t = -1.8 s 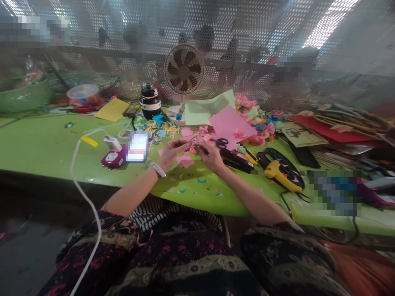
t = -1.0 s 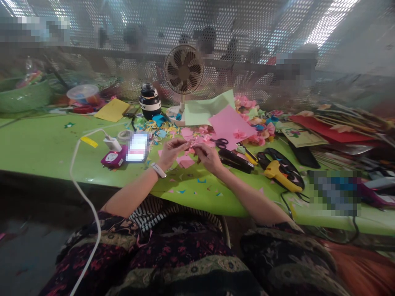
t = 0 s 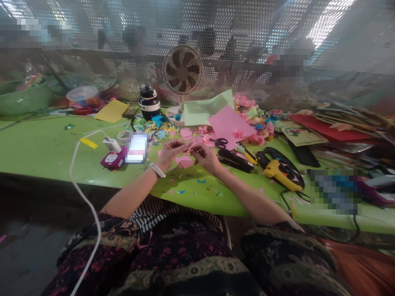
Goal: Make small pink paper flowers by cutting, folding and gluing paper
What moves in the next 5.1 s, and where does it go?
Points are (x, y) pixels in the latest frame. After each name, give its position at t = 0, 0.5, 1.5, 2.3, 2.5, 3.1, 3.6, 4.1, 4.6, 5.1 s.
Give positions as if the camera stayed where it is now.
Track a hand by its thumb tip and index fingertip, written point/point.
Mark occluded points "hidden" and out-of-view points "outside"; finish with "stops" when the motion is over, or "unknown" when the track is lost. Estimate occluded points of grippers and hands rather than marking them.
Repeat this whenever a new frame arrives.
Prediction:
pink paper flower: (188, 146) (188, 147) (189, 147) (191, 147) (192, 148) (191, 149) (190, 150) (188, 148) (187, 146) (186, 137)
right hand: (190, 153)/(191, 151) (190, 153)/(189, 151) (191, 152)/(190, 151) (195, 149)/(193, 147) (196, 150)/(193, 145) (196, 154)/(191, 148) (196, 154)/(191, 150) (196, 154)/(194, 152) (201, 147)/(200, 133) (257, 137)/(255, 132)

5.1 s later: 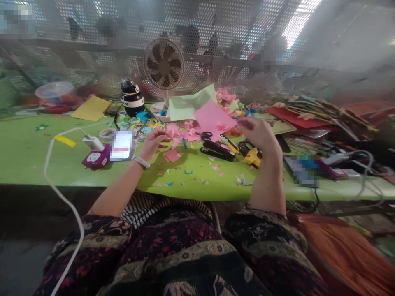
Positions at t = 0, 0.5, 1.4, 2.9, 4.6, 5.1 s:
yellow hot glue gun: (252, 157) (254, 157) (204, 130) (187, 142) stops
left hand: (168, 135)/(166, 135) (169, 136)/(169, 136) (175, 139)/(171, 142) stops
right hand: (237, 127)/(235, 123) (253, 166)/(256, 157) (199, 139)/(203, 139) (182, 149)/(185, 148) stops

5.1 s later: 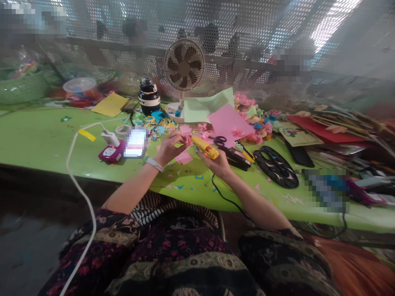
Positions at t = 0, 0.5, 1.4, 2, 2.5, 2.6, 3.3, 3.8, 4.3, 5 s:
pink paper flower: (187, 140) (189, 136) (185, 132) (184, 132) (185, 131) (185, 131) (190, 135) stops
yellow hot glue gun: (206, 148) (211, 146) (266, 165) (270, 170) stops
left hand: (190, 143)/(185, 144) (187, 139)/(185, 141) (183, 134)/(180, 136) (181, 136)/(178, 132) (181, 135)/(177, 130) (182, 135)/(179, 132) (189, 145)/(189, 141) (191, 143)/(189, 140) (188, 141)/(189, 137) (187, 141)/(189, 139)
right hand: (197, 153)/(200, 154) (204, 150)/(207, 150) (264, 171)/(269, 166) (194, 152)/(188, 151) (195, 151)/(191, 152) (193, 148)/(191, 148) (190, 137)/(194, 138) (189, 137)/(193, 138) (189, 138)/(192, 137) (190, 142)/(188, 139)

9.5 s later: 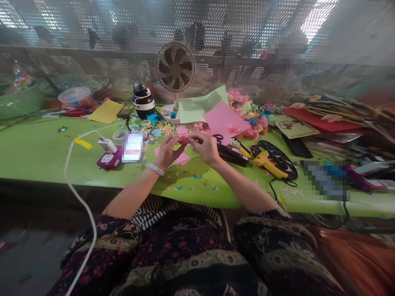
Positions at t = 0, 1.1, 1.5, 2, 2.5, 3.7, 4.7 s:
pink paper flower: (185, 139) (185, 140) (185, 140) (186, 139) (186, 139) (184, 134) (201, 128)
left hand: (185, 144)/(184, 143) (185, 145)/(186, 145) (185, 145)/(186, 145) (184, 143)/(184, 143) (185, 144)/(186, 144) (177, 139)/(176, 136) (180, 136)/(177, 144)
right hand: (187, 138)/(187, 139) (188, 139)/(188, 141) (189, 140)/(188, 141) (190, 138)/(190, 136) (189, 140)/(189, 135) (195, 138)/(190, 137) (210, 131)/(206, 131)

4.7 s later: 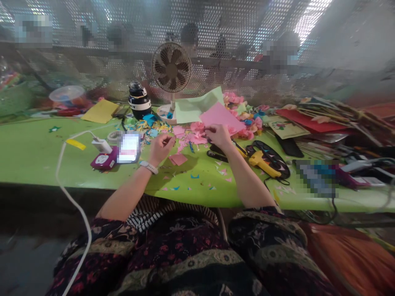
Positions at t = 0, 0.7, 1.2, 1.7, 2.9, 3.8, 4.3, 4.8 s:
small pink paper square: (178, 131) (178, 131) (175, 131) (172, 132) (169, 129) (164, 129) (165, 129) (172, 131)
black-handled scissors: (214, 138) (214, 138) (214, 138) (214, 138) (214, 138) (212, 136) (218, 115) (188, 135)
left hand: (177, 137)/(174, 144) (164, 127)/(164, 133) (149, 122)/(152, 126) (161, 126)/(163, 132) (167, 131)/(165, 131) (170, 133)/(167, 130) (173, 132)/(170, 130) (177, 137)/(172, 136)

